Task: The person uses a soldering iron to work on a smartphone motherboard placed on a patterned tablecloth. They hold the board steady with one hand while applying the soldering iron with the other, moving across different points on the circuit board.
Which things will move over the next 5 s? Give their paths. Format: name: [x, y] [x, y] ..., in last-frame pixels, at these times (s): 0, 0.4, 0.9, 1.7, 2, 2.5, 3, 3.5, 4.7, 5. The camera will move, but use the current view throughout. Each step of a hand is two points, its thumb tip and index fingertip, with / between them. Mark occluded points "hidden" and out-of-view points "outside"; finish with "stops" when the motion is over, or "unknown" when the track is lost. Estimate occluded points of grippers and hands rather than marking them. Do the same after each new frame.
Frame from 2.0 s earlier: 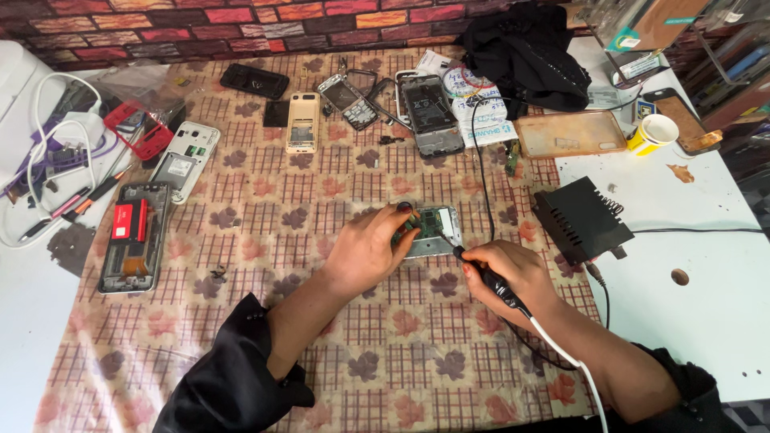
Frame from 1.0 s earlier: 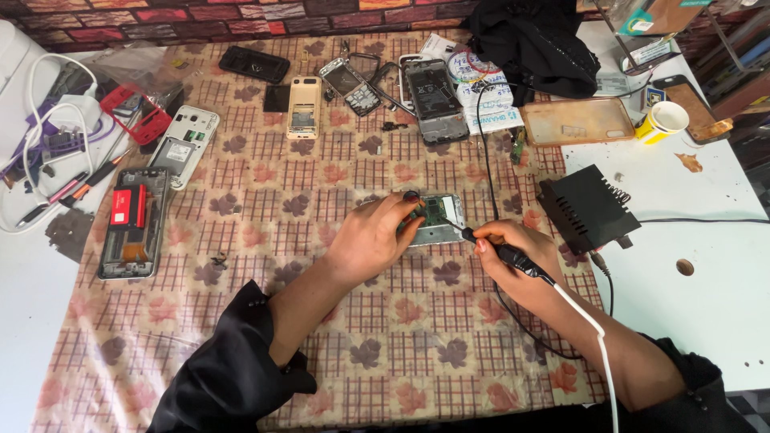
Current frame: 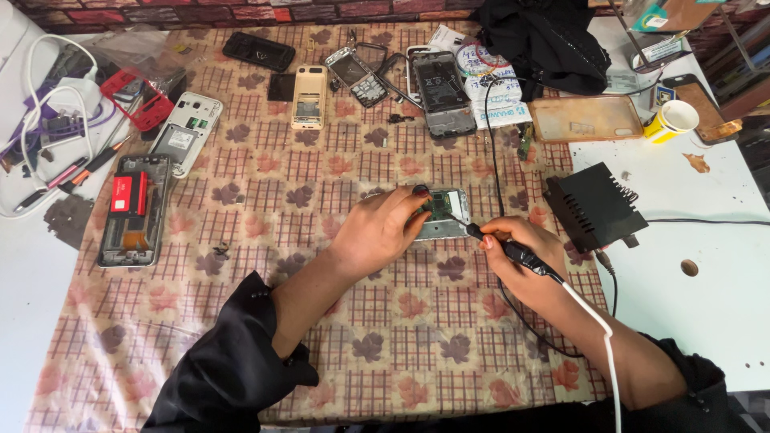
left hand: [425, 215]/[421, 200] [426, 215]/[422, 196] [427, 213]/[424, 196] [427, 214]/[425, 197] [427, 215]/[423, 198] [426, 215]/[423, 196] [426, 214]/[422, 196] [427, 213]/[425, 197] [426, 210]/[415, 184] [428, 210]/[416, 184]

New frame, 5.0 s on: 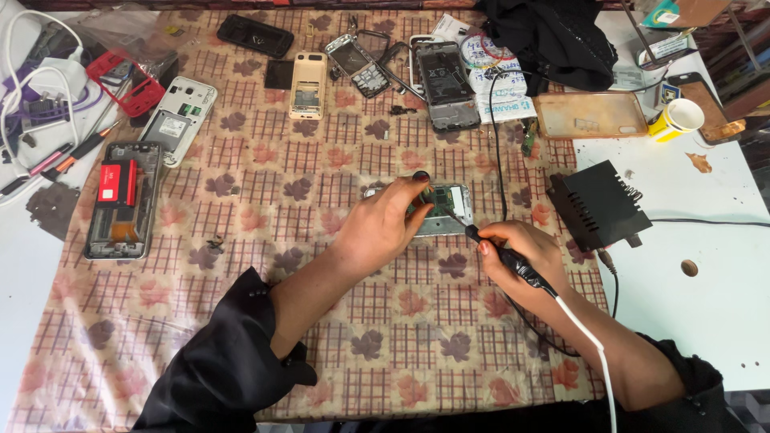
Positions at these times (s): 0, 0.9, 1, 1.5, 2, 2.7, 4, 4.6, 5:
black soldering iron with white cord: [507, 256] [505, 257] [503, 259] [518, 243] [515, 245] [496, 263] [524, 233] [513, 242] [502, 252]
green and black screwdriver: [425, 191] [424, 192] [425, 192] [424, 191] [424, 191] [424, 191] [413, 181] stops
left hand: [429, 207]/[419, 180] [429, 205]/[420, 179] [428, 206]/[420, 179] [428, 207]/[420, 180] [427, 205]/[421, 178] [427, 206]/[420, 179] [417, 193]/[409, 167] [421, 197]/[416, 173] [420, 197]/[415, 172]
right hand: [482, 245]/[486, 231] [481, 246]/[484, 231] [477, 249]/[481, 233] [492, 231]/[494, 225] [490, 236]/[491, 224] [475, 252]/[477, 235] [499, 225]/[496, 217] [487, 235]/[490, 222] [474, 241]/[479, 225]

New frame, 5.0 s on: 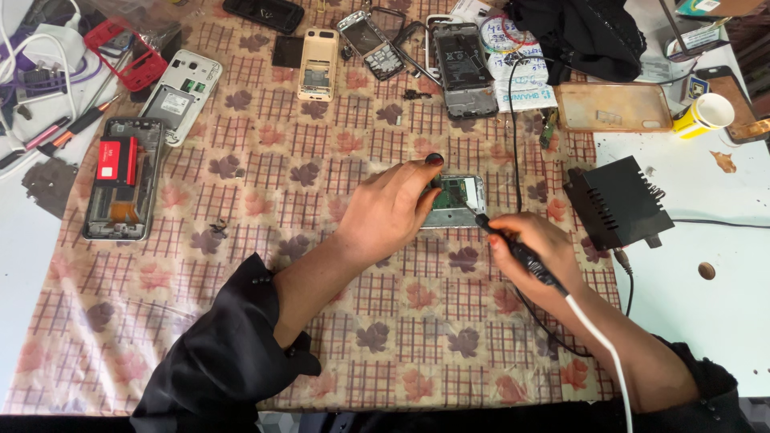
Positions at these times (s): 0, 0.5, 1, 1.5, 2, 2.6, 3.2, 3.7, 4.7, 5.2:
black soldering iron with white cord: [517, 249] [540, 226] [538, 227] [530, 235] [533, 239] [530, 239] [528, 241] [527, 241] [540, 240] [538, 245]
green and black screwdriver: [436, 174] [438, 175] [438, 177] [439, 177] [441, 178] [441, 179] [442, 179] [441, 180] [442, 179] [419, 162]
left hand: [437, 189]/[434, 162] [439, 189]/[439, 162] [439, 191]/[440, 165] [439, 192]/[440, 166] [440, 193]/[440, 168] [441, 192]/[444, 166] [440, 192]/[442, 166] [440, 192]/[442, 167] [440, 191]/[443, 169] [419, 176]/[411, 145]
right hand: [489, 236]/[495, 220] [514, 216]/[510, 210] [509, 222]/[511, 211] [501, 229]/[504, 215] [503, 230]/[505, 217] [502, 231]/[503, 217] [499, 232]/[501, 218] [497, 233]/[501, 219] [509, 229]/[515, 215] [506, 235]/[515, 215]

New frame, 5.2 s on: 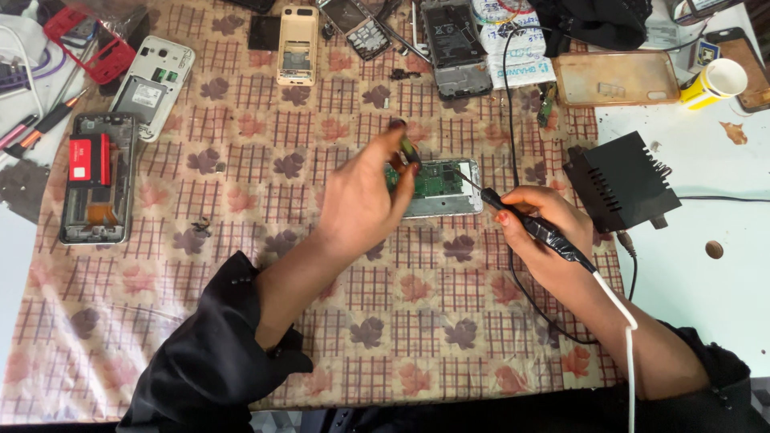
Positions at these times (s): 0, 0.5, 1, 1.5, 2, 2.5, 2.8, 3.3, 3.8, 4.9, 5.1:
black soldering iron with white cord: [534, 226] [516, 236] [511, 233] [506, 229] [506, 226] [508, 224] [507, 225] [505, 224] [514, 221] [512, 224] [507, 227]
green and black screwdriver: [407, 146] [385, 124] [386, 123] [392, 125] stops
left hand: [408, 160]/[397, 128] [388, 146]/[358, 94] [389, 145]/[362, 94] [393, 146]/[371, 95] stops
right hand: [500, 217]/[510, 197] [484, 234]/[491, 213] [487, 231]/[487, 202] [481, 233]/[478, 201] [480, 229]/[479, 200] [483, 226]/[483, 199] [482, 226]/[481, 200] [483, 225]/[481, 199] [490, 219]/[489, 198] [488, 225]/[486, 201] [482, 230]/[479, 202]

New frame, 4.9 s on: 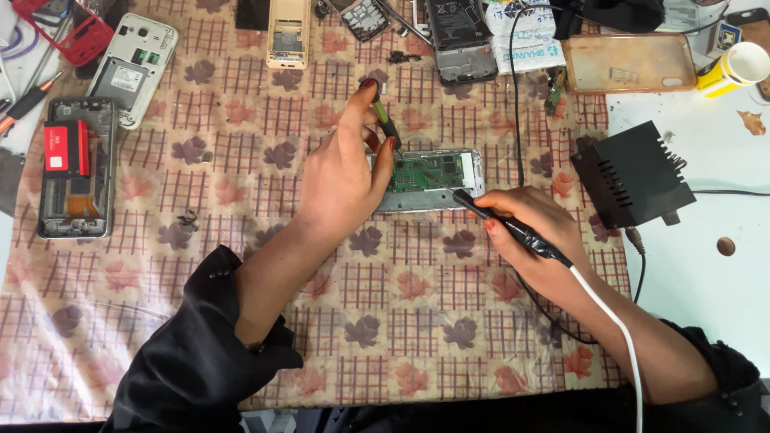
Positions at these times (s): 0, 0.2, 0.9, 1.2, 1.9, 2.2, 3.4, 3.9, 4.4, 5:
green and black screwdriver: [384, 117] [384, 116] [385, 116] [384, 117] [385, 116] [385, 116] [386, 116] [386, 116] [387, 115] [406, 139]
left hand: [386, 142]/[361, 87] [388, 142]/[362, 86] [388, 143]/[365, 87] [388, 143]/[365, 87] [388, 142]/[365, 85] [388, 143]/[365, 86] [388, 142]/[367, 86] [388, 143]/[366, 85] [389, 143]/[368, 85] [410, 155]/[398, 116]
right hand: [485, 224]/[483, 199] [478, 229]/[476, 200] [477, 231]/[477, 201] [477, 231]/[477, 201] [474, 236]/[471, 205] [474, 235]/[473, 204] [478, 231]/[478, 205] [484, 228]/[485, 204] [487, 225]/[489, 201] [487, 221]/[487, 197]

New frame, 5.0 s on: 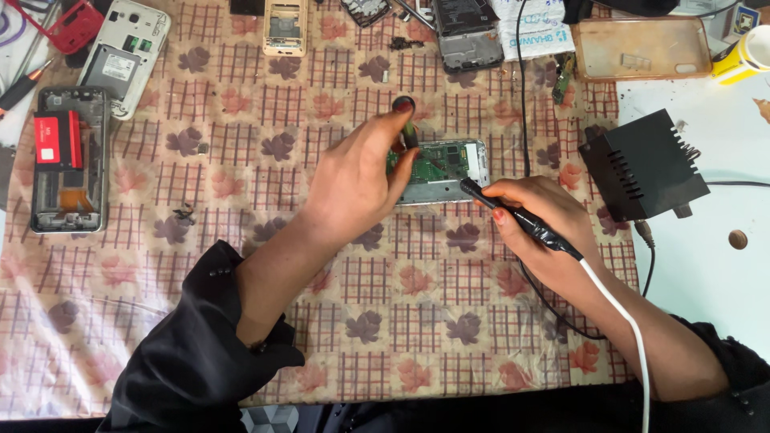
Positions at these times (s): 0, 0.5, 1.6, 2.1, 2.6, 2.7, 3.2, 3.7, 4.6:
black soldering iron with white cord: [520, 215] [516, 216] [525, 216] [529, 217] [524, 219] [524, 220] [522, 220] [521, 226] [493, 229]
green and black screwdriver: [409, 130] [409, 130] [409, 130] [410, 130] [405, 127] [407, 128] [405, 124] [406, 124] [375, 99]
left hand: [413, 146]/[401, 106] [410, 148]/[403, 104] [411, 151]/[404, 105] [410, 152]/[402, 102] [409, 157]/[400, 102] [410, 157]/[399, 101] [409, 154]/[396, 99] [409, 153]/[398, 100] [386, 133]/[345, 67]
right hand: [492, 213]/[492, 189] [488, 215]/[491, 192] [502, 210]/[500, 188] [503, 212]/[502, 190] [502, 215]/[501, 193] [500, 214]/[499, 193] [500, 216]/[498, 195] [499, 218]/[499, 197] [474, 242]/[466, 207]

